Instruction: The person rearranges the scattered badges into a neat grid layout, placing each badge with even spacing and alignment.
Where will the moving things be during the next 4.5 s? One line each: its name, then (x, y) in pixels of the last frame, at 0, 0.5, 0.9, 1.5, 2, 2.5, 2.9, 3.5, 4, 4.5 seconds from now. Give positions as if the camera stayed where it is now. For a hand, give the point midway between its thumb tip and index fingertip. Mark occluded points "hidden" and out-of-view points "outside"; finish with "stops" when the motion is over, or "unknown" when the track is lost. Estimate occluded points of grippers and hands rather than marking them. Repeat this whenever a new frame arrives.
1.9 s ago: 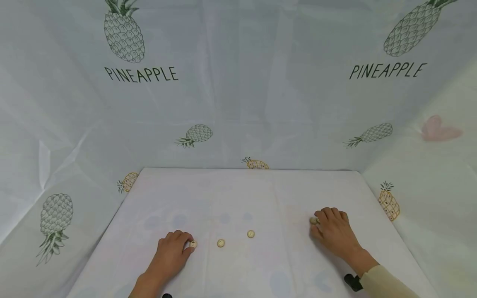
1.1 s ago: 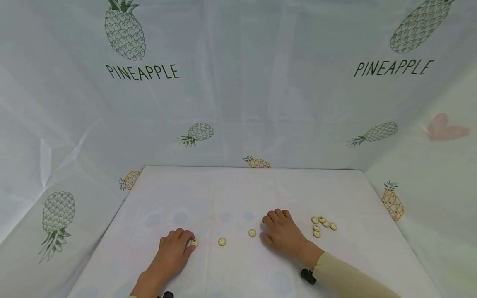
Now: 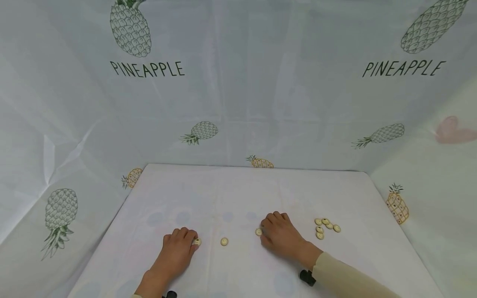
small round cream badge: (259, 232) (259, 231) (258, 231) (261, 232) (273, 216) (278, 199) (278, 197) stops
right hand: (264, 235) (262, 235) (261, 236) (263, 235) (277, 218) (282, 201) (282, 200) (281, 200) (281, 200) (277, 200)

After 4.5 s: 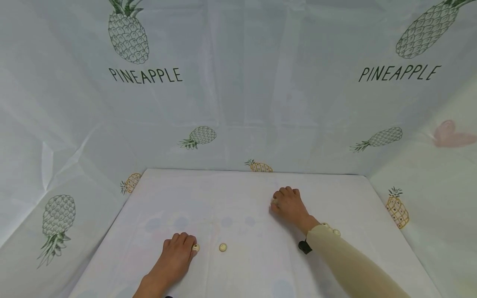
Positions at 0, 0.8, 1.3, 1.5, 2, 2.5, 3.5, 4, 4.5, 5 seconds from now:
right hand: (276, 203) (298, 222) (327, 233) (329, 237) (324, 238) (324, 241) (317, 248) stops

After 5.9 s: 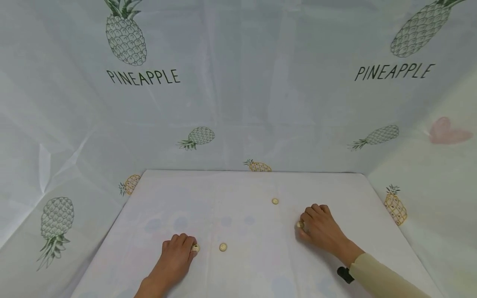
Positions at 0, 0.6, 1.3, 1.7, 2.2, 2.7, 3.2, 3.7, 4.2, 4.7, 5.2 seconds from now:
small round cream badge: (300, 224) (279, 203) (262, 201) stops
right hand: (307, 226) (284, 206) (266, 203) (264, 204) (264, 204) (266, 204) (286, 208) (312, 221) (318, 234) (315, 236) (314, 236)

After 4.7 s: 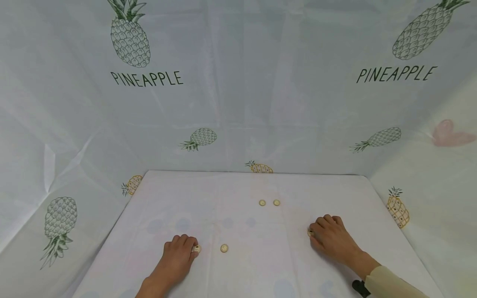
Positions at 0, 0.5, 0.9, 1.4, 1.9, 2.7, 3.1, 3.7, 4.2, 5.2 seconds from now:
round cream badge with dark mark: (311, 233) (310, 233) (311, 233) (308, 231) (294, 221) (274, 203) (261, 203) (247, 203) stops
right hand: (316, 238) (315, 238) (316, 238) (314, 234) (300, 224) (278, 205) (265, 205) (250, 205) stops

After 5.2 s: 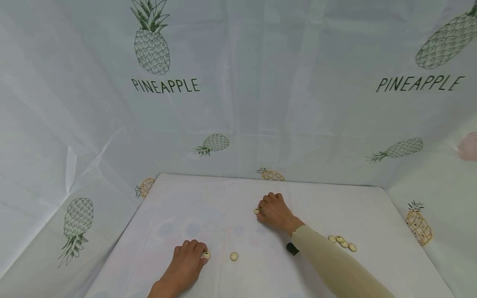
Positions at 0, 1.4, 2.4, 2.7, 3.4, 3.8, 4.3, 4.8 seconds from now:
right hand: (261, 215) (326, 235) (336, 246) (337, 245) (334, 250) stops

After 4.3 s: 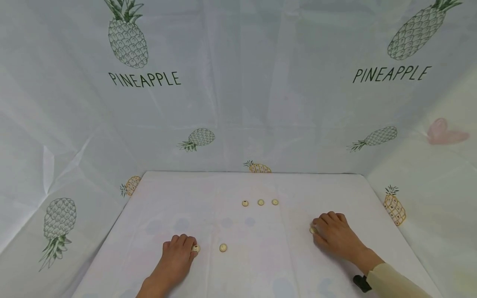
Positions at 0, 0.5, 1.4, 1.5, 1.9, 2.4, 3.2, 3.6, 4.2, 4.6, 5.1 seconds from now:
small round cream badge: (313, 230) (313, 230) (313, 231) (313, 231) (314, 232) (311, 228) (299, 220) (285, 214) (277, 212) stops
right hand: (318, 233) (317, 235) (317, 235) (317, 235) (318, 237) (318, 232) (305, 223) (291, 217) (281, 215) stops

